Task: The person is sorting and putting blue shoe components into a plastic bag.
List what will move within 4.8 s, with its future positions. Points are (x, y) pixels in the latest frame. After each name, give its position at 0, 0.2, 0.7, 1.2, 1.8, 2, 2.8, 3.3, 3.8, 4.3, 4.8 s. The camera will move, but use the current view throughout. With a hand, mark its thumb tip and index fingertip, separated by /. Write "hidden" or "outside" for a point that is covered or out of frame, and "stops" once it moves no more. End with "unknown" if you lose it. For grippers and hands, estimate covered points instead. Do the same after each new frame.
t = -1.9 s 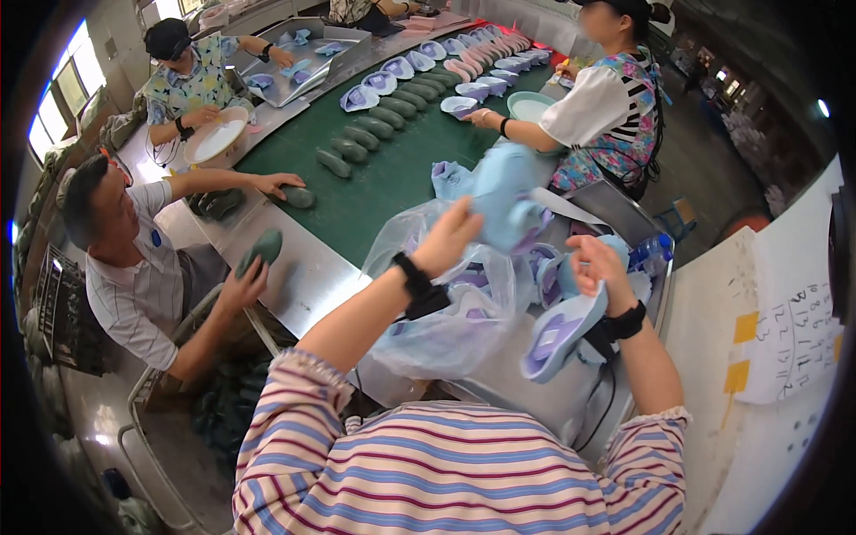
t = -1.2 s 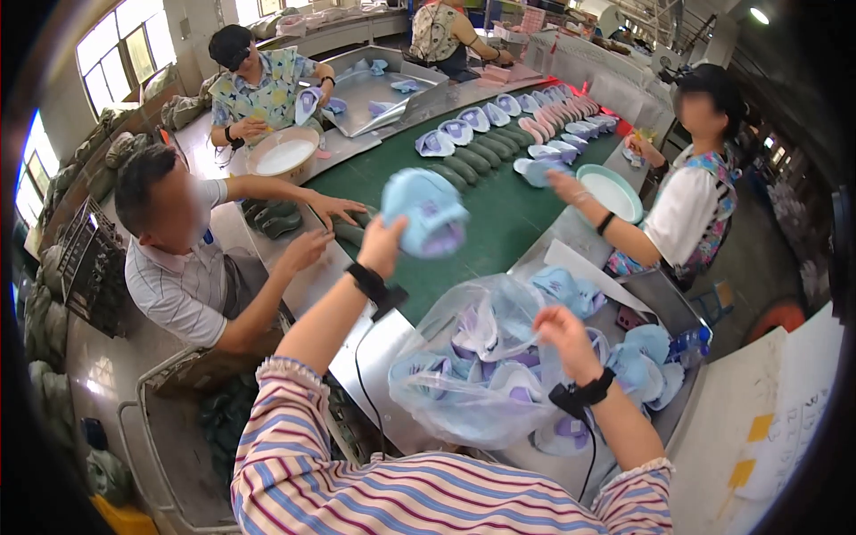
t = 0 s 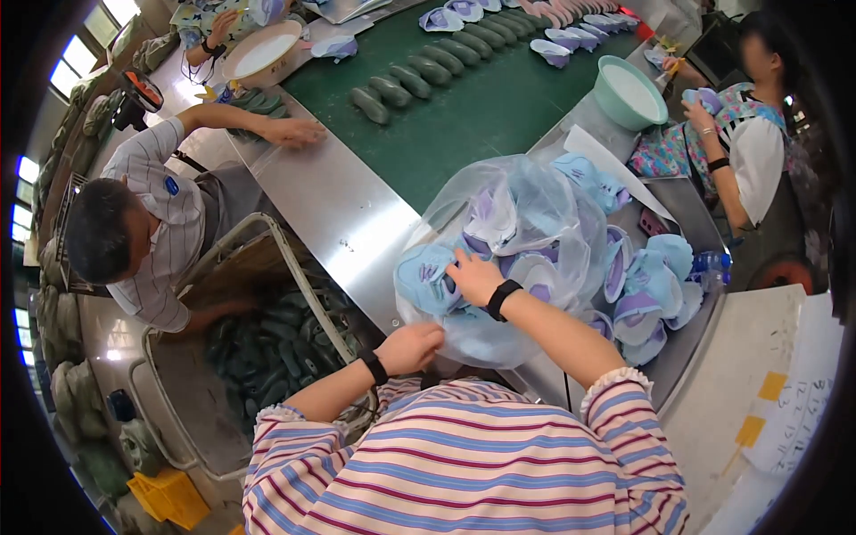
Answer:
clear plastic bag: (502, 257) (499, 267) (497, 253) (510, 257) (503, 253) (523, 250) (506, 246) (523, 273) stops
blue and purple shoe upper: (431, 278) (464, 244) hidden hidden hidden hidden hidden hidden hidden hidden hidden
blue and purple shoe upper: hidden hidden hidden hidden hidden hidden (493, 192) (443, 166) (521, 255) (563, 273) (648, 232)
blue and purple shoe upper: hidden hidden hidden hidden hidden hidden (535, 191) (541, 201) (541, 323) (630, 323) (642, 274)
left hand: (433, 354)/(439, 345) (431, 314)/(428, 304) (460, 277)/(469, 253) (434, 256)/(435, 257) (475, 202)/(463, 194) (534, 150)/(533, 135) (493, 199)/(480, 178) (413, 171)/(413, 131) (517, 265)/(541, 212) (561, 240)/(591, 223) (589, 227)/(592, 236)
right hand: (462, 287)/(451, 269) (506, 287)/(511, 263) (541, 303)/(541, 281) (486, 270)/(485, 238) (654, 295)/(672, 274) (514, 292)/(510, 249) (533, 200)/(542, 168) (593, 182)/(585, 177) (617, 308)/(605, 291) (684, 316)/(675, 297) (668, 318)/(669, 309)

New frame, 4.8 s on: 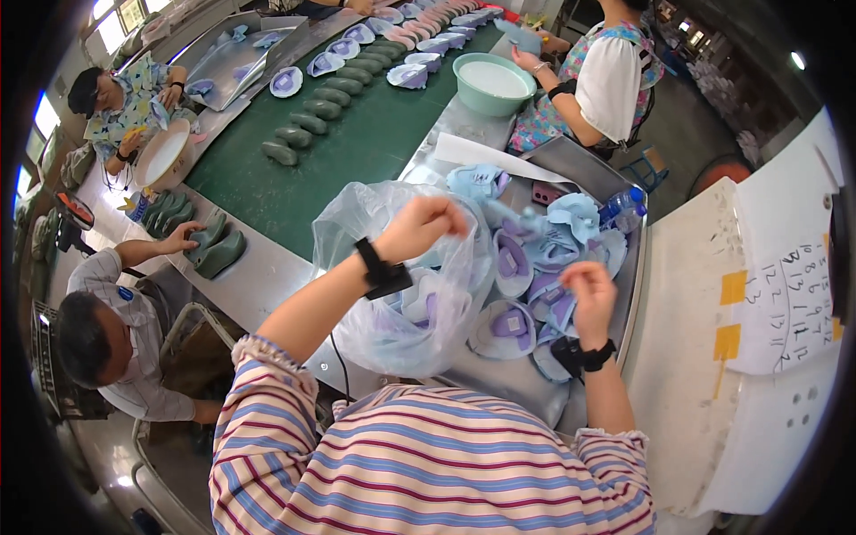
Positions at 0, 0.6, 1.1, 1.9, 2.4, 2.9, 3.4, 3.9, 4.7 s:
clear plastic bag: (399, 284) (405, 256) (402, 276) (391, 277) (382, 277) (382, 277) (382, 277) (382, 277) (405, 287)
blue and purple shoe upper: hidden (421, 252) (418, 255) (444, 231) (490, 261) (421, 257) (355, 230) (210, 123) (209, 160)
left hand: (452, 224)/(458, 230) (402, 234)/(405, 200) (392, 259)/(400, 251) (433, 254)/(440, 220) (451, 260)/(438, 246) (400, 262)/(393, 236) (335, 245)/(347, 231) (200, 139)/(192, 144) (411, 349)/(417, 314)
right hand: (576, 277)/(572, 268) (465, 262)/(464, 228) (450, 247)/(444, 244) (464, 236)/(437, 241) (515, 244)/(495, 236) (434, 263)/(456, 219) (377, 240)/(393, 199) (405, 282)/(403, 259) (475, 331)/(472, 315)

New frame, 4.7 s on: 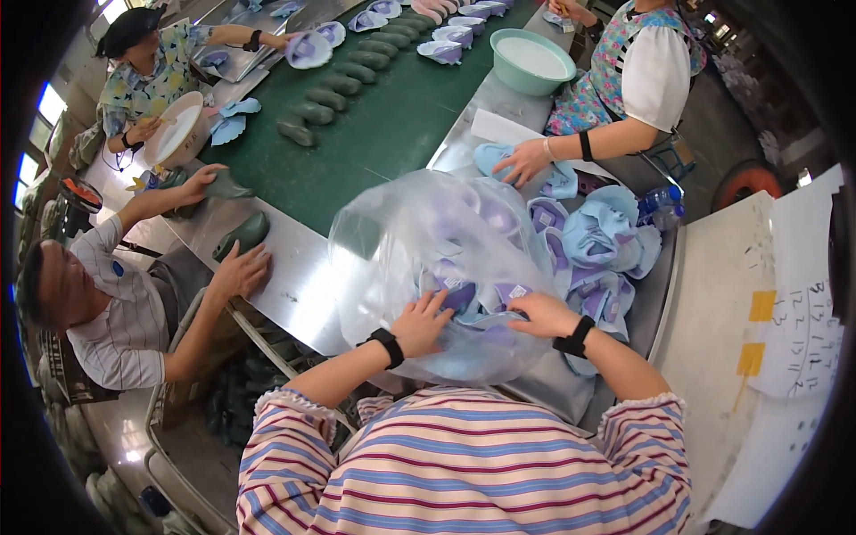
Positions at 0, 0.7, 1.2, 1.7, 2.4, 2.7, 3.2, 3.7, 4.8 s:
clear plastic bag: (441, 274) (460, 276) (439, 294) stops
blue and purple shoe upper: hidden (522, 237) (443, 295) (394, 333) (349, 367) (381, 371) (370, 257) (502, 205) (245, 240)
blue and purple shoe upper: hidden (523, 292) (496, 237) (501, 379) (502, 363) (464, 384) (481, 385) (601, 258) (582, 291)
left hand: (440, 344)/(450, 305) (440, 371)/(460, 340) (414, 281)/(428, 257) (387, 282)/(397, 267) (341, 302)/(353, 288) (361, 327)/(349, 318) (306, 265)/(327, 243) (476, 200)/(490, 184) (247, 234)/(259, 235)
right hand: (512, 328)/(509, 310) (555, 276)/(547, 259) (512, 262)/(501, 253) (524, 294)/(510, 290) (548, 309)/(529, 274) (449, 308)/(435, 259) (510, 362)/(510, 323) (639, 255)/(612, 239) (453, 264)/(446, 256)

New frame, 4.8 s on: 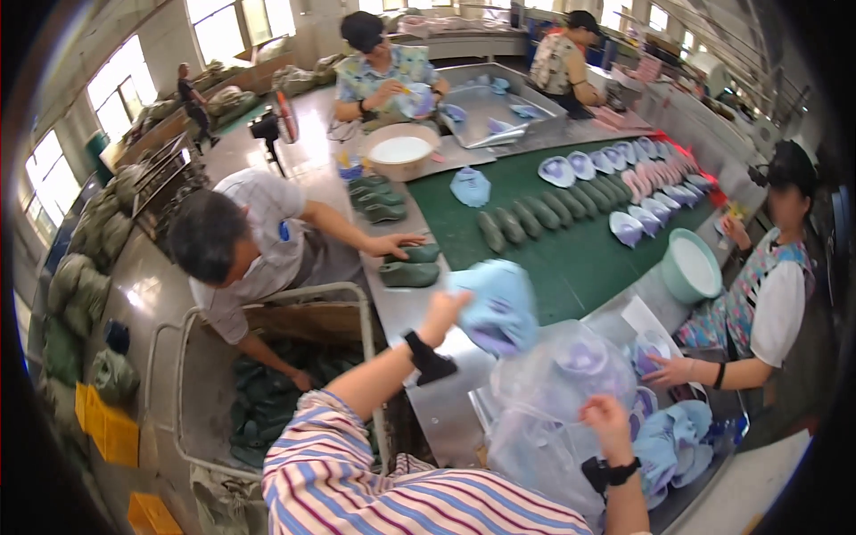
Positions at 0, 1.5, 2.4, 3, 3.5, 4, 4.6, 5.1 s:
clear plastic bag: (555, 408) (547, 413) (553, 420) (539, 410) (549, 418) (544, 452) stops
blue and purple shoe upper: (495, 305) (475, 212) stops
blue and purple shoe upper: hidden hidden hidden hidden (580, 416) (573, 394) (542, 380) (560, 367)
blue and purple shoe upper: hidden hidden hidden hidden (591, 410) (590, 390) (547, 412) (607, 384)
left hand: (468, 292)/(472, 298) (495, 384)/(497, 383) (503, 444)/(510, 433) (500, 469)/(514, 460) (521, 446)/(539, 416) (522, 416)/(517, 375) (501, 376)/(515, 370) (519, 360)/(526, 351)
right hand: (590, 411)/(588, 403) (576, 395)/(576, 396) (534, 420)/(549, 400) (529, 417)/(537, 400) (607, 413)/(592, 406) (604, 408)/(588, 388) (590, 427)/(593, 399) (629, 425)/(624, 412)

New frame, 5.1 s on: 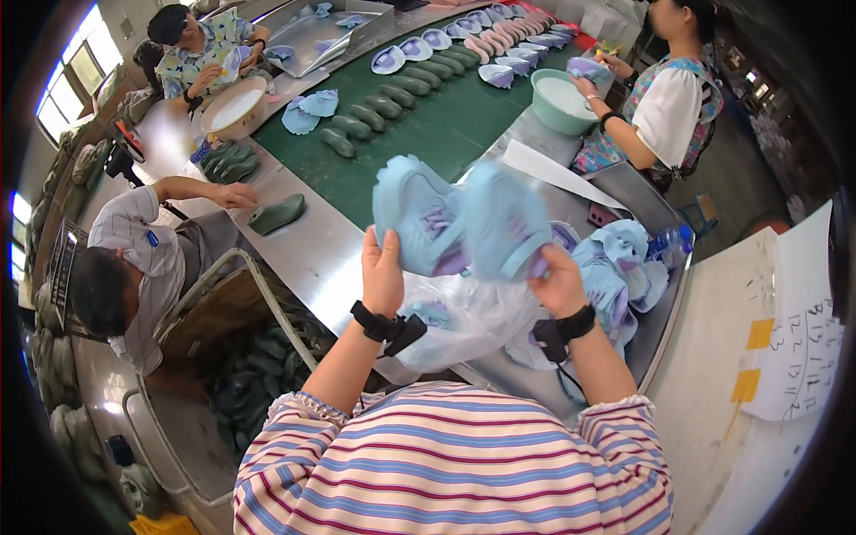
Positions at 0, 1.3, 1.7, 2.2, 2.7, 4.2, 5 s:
clear plastic bag: (461, 314) (454, 260) (467, 267) (429, 292) stops
blue and purple shoe upper: (417, 214) (274, 117) (274, 117) (274, 117) (274, 117) hidden hidden
blue and purple shoe upper: (506, 223) (592, 285) (592, 285) hidden hidden hidden hidden
blue and purple shoe upper: hidden (472, 206) (474, 224) (439, 244) (448, 303) (424, 211) (257, 141)
blue and purple shoe upper: hidden hidden hidden (463, 242) (445, 221) (491, 227) (572, 296)
left hand: (385, 231)/(391, 220) (424, 274)/(422, 245) (440, 297)/(440, 268) (410, 232)/(420, 235) (430, 258)/(444, 248) (417, 213)/(423, 182) (324, 158)/(317, 154)
right hand: (549, 254)/(537, 243) (466, 236)/(461, 229) (489, 245)/(486, 233) (496, 255)/(480, 248) (488, 281)/(471, 248) (544, 237)/(521, 229) (463, 301)/(456, 295)

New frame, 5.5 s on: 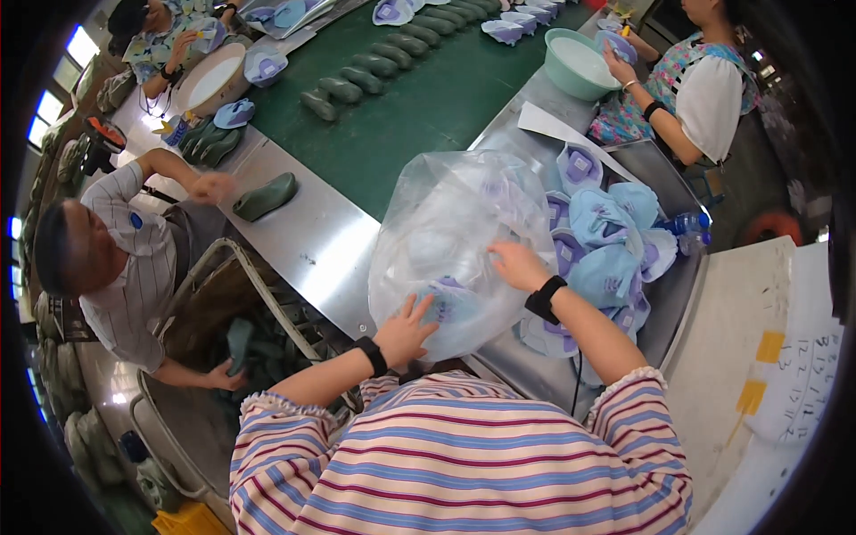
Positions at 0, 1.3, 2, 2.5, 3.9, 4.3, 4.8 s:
clear plastic bag: (457, 254) (444, 288) (455, 254) (475, 232) (496, 236) (453, 263) (463, 284)
blue and purple shoe upper: (448, 314) (468, 276) (450, 279) (381, 179) (354, 192) (250, 108) (267, 91)
left hand: (423, 351)/(434, 327) (445, 313)/(439, 266) (432, 292)/(431, 280) (374, 207)/(380, 192) (316, 169)/(325, 158) (249, 120)/(239, 118) (382, 285)/(383, 278)
right hand: (496, 264)/(488, 247) (491, 265)/(497, 254) (510, 217)/(512, 210) (509, 211)/(524, 186) (643, 220)/(639, 225) (579, 270)/(575, 270) (637, 237)/(624, 231)

